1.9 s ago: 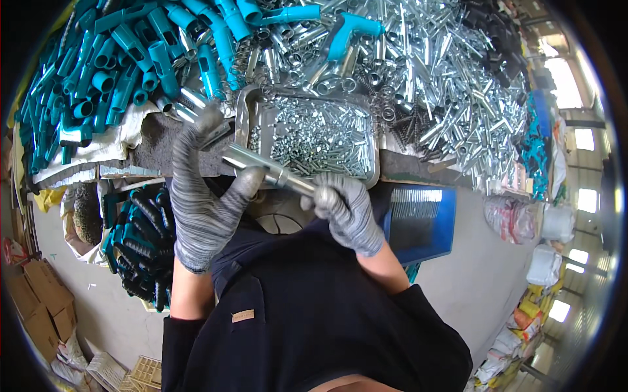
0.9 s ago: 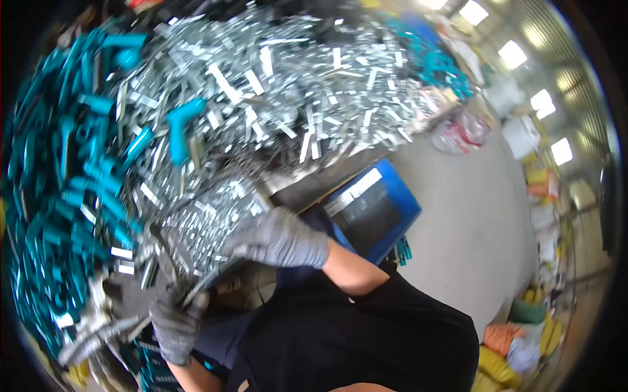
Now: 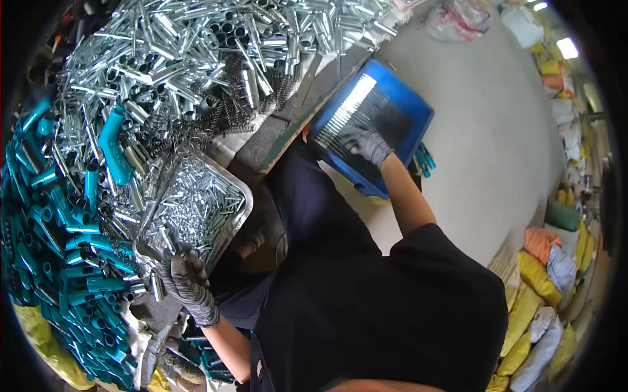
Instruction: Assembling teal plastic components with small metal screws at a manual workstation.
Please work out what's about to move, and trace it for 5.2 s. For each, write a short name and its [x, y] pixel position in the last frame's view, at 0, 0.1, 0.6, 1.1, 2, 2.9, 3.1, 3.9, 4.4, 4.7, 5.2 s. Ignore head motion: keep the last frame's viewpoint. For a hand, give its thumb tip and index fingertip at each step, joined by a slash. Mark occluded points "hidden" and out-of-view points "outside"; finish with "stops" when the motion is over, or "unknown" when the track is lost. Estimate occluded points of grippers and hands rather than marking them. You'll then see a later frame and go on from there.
slotted steel tube: [172, 245] [169, 241] [158, 249] [163, 247] [194, 262] [199, 261] [199, 264] [199, 262] [200, 258] [196, 266] [187, 251]
thin steel plunger rod: hidden hidden hidden hidden [199, 231] [194, 233] [200, 226] [202, 210] [194, 233] [191, 247] [184, 233]
left hand: [168, 256]/[178, 245] [171, 251]/[175, 243] [166, 256]/[169, 246] [165, 252]/[172, 243] [210, 262]/[208, 259] [208, 271]/[199, 269] [209, 272]/[200, 267] [194, 280]/[210, 286] [197, 277]/[208, 274] [196, 278]/[214, 279] [188, 265]/[202, 268]
right hand: [346, 129]/[341, 132] [370, 127]/[366, 127] [346, 118]/[349, 119] [364, 115]/[366, 117] [201, 236]/[203, 234] [188, 232]/[193, 224] [196, 214]/[202, 212] [203, 178]/[199, 175] [189, 231]/[190, 224] [190, 259]/[185, 244] [172, 224]/[174, 219]

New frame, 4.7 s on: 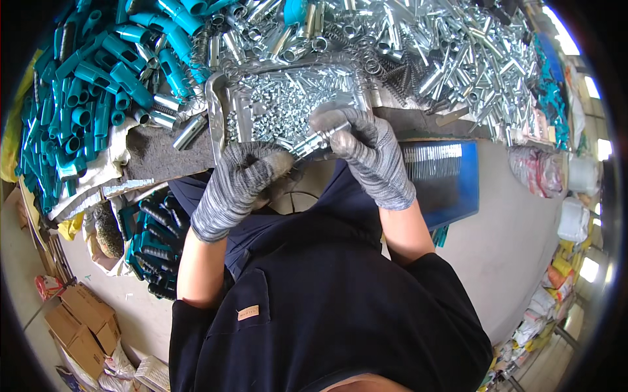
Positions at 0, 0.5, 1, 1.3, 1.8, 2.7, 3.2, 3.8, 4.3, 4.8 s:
slotted steel tube: [305, 148] [297, 128] hidden hidden hidden [281, 174] hidden hidden hidden [311, 116]
thin steel plunger rod: [336, 130] [319, 111] hidden hidden hidden hidden hidden hidden hidden hidden
teal slotted plastic sleeve: [175, 74] [175, 74] [172, 74] [212, 52] [337, 20] [327, 146] [276, 125] [279, 117] [293, 111] [370, 80]
left hand: [286, 159]/[291, 175] [282, 140]/[284, 155] [300, 123]/[295, 132] [298, 123]/[292, 104] [292, 120]/[292, 129] [282, 149]/[289, 167] [276, 153]/[276, 141] [280, 146]/[271, 125] [293, 142]/[280, 108] [280, 99]/[280, 95]
right hand: [337, 138]/[315, 121] [334, 95]/[311, 92] [179, 88]/[177, 67] [175, 65]/[179, 49] [338, 6]/outside [359, 117]/[340, 131] [327, 108]/[323, 98] [303, 127]/[295, 119] [300, 111]/[299, 94] [392, 80]/[361, 68]

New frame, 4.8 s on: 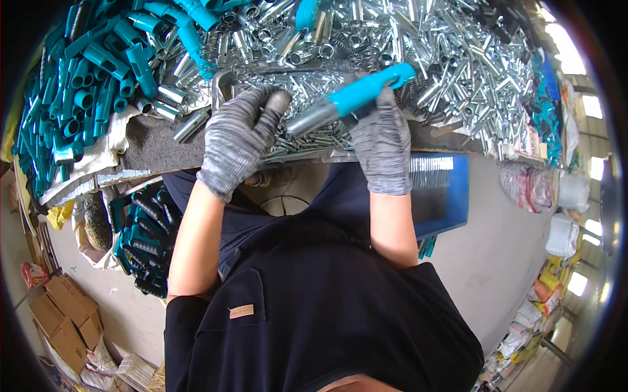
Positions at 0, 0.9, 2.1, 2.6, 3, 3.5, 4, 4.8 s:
slotted steel tube: [312, 119] [332, 186] [353, 195] [351, 210] [379, 184] [401, 162] [395, 159] [402, 217]
teal slotted plastic sleeve: [371, 88] [317, 120] [337, 122] [353, 125] [407, 104] [421, 120] [403, 115] [387, 159]
black grip sleeve: hidden hidden hidden hidden hidden hidden outside [352, 119]
left hand: [284, 100]/[283, 96] [319, 123]/[306, 119] [341, 130]/[331, 147] [343, 126]/[328, 126] [384, 148]/[372, 159] outside outside [367, 146]/[348, 98]
right hand: [392, 90]/[363, 76] [334, 125]/[315, 121] [364, 114]/[313, 110] [387, 116]/[309, 106] [432, 112]/[389, 97] [437, 125]/[404, 114] [417, 121]/[386, 113] [411, 173]/[362, 172]

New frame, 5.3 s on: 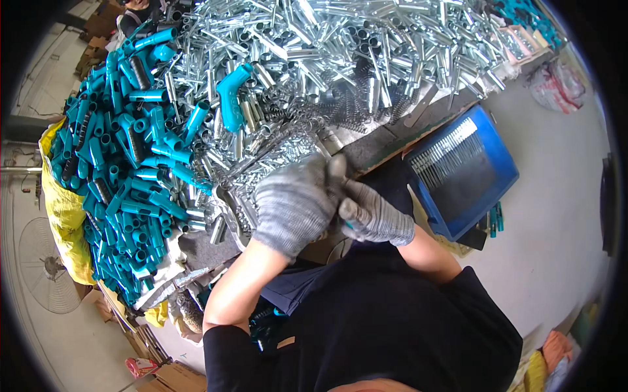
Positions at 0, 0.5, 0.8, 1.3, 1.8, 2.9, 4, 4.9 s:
slotted steel tube: [386, 217] [395, 199] [394, 199] hidden hidden hidden hidden hidden
teal slotted plastic sleeve: [347, 224] [385, 154] [365, 170] [346, 162] [326, 172] [323, 240] [330, 227] [322, 211]
black grip sleeve: [332, 153] [377, 125] [348, 144] [338, 143] [319, 162] [294, 221] [302, 200] [351, 172]
dark coil spring: hidden hidden [331, 120] [318, 115] [298, 138] hidden hidden hidden
teal pistol-grip handle: [229, 90] [229, 90] [229, 90] [220, 87] [225, 125] [214, 211] [236, 169] [230, 173]
left hand: [336, 169]/[313, 176] [326, 98]/[316, 97] [320, 126]/[328, 115] [235, 88]/[204, 79] [227, 145]/[210, 106] [129, 215]/[180, 183] [184, 142]/[223, 124] [276, 157]/[281, 140]
right hand: [344, 204]/[313, 183] [394, 122]/[381, 163] [361, 150]/[343, 150] [339, 155]/[339, 147] [321, 177]/[325, 167] [311, 215]/[298, 243] [314, 225]/[298, 241] [291, 229]/[300, 215]

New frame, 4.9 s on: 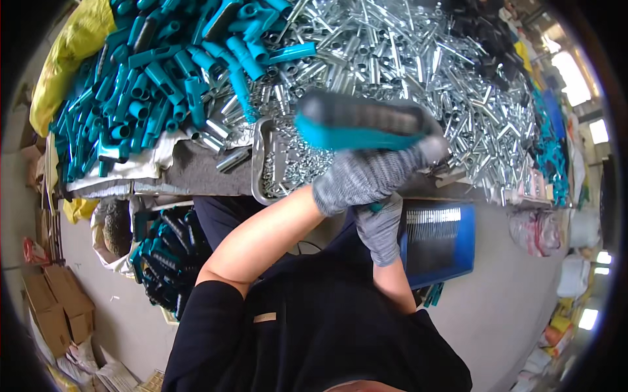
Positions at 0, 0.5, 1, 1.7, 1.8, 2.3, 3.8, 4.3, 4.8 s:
slotted steel tube: hidden [379, 215] [343, 208] [357, 191] [357, 191] [366, 198] [361, 201] [351, 227] [305, 225]
teal slotted plastic sleeve: [375, 206] [417, 204] [387, 210] [396, 203] [396, 203] [406, 206] [402, 208] [392, 220] [326, 230]
black grip sleeve: [426, 193] [450, 196] [425, 212] [425, 213] [426, 214] [435, 211] [433, 211] [432, 210] [351, 235]
teal pistol-grip handle: [358, 125] [500, 173] [483, 215] [467, 231] [469, 230] [476, 219] [477, 211] [493, 191] [385, 245]
steel nozzle tip: hidden hidden hidden [316, 179] [318, 181] [331, 190] [326, 197] [326, 231] [294, 223]
left hand: [439, 153]/[430, 142] [232, 96]/[229, 94] [220, 103]/[221, 101] [317, 191]/[315, 169] [323, 190]/[318, 169] [337, 202]/[325, 177] [336, 208]/[331, 180] [341, 254]/[337, 240] [295, 222]/[296, 217]
right hand: [341, 205]/[348, 198] [424, 198]/[395, 203] [386, 207]/[350, 192] [365, 202]/[361, 179] [366, 202]/[361, 180] [377, 206]/[369, 185] [372, 204]/[366, 189] [348, 228]/[354, 214] [383, 240]/[369, 232]

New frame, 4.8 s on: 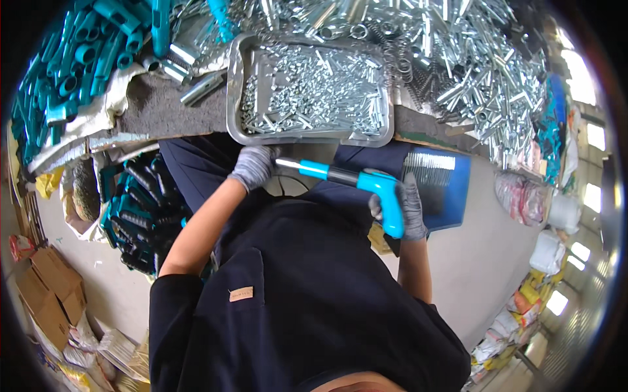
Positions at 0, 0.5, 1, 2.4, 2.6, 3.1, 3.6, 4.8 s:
teal slotted plastic sleeve: [315, 170] [289, 160] hidden hidden hidden hidden hidden hidden
black grip sleeve: [343, 176] [297, 163] hidden hidden hidden hidden hidden hidden
teal pistol-grip handle: [386, 193] [312, 168] [303, 162] hidden hidden hidden hidden [276, 214]
left hand: [278, 158]/[278, 153] [266, 147]/[264, 136] [267, 145]/[266, 134] [314, 188]/[309, 172] [319, 191]/[315, 175] [317, 190]/[313, 174] [317, 197]/[312, 182] [287, 219]/[268, 208]
right hand: [385, 188]/[366, 176] [309, 178]/[315, 164] [294, 173]/[299, 160] [275, 167]/[283, 161] [276, 165]/[284, 159] [272, 158]/[288, 149] [277, 166]/[280, 162] [290, 195]/[281, 175]

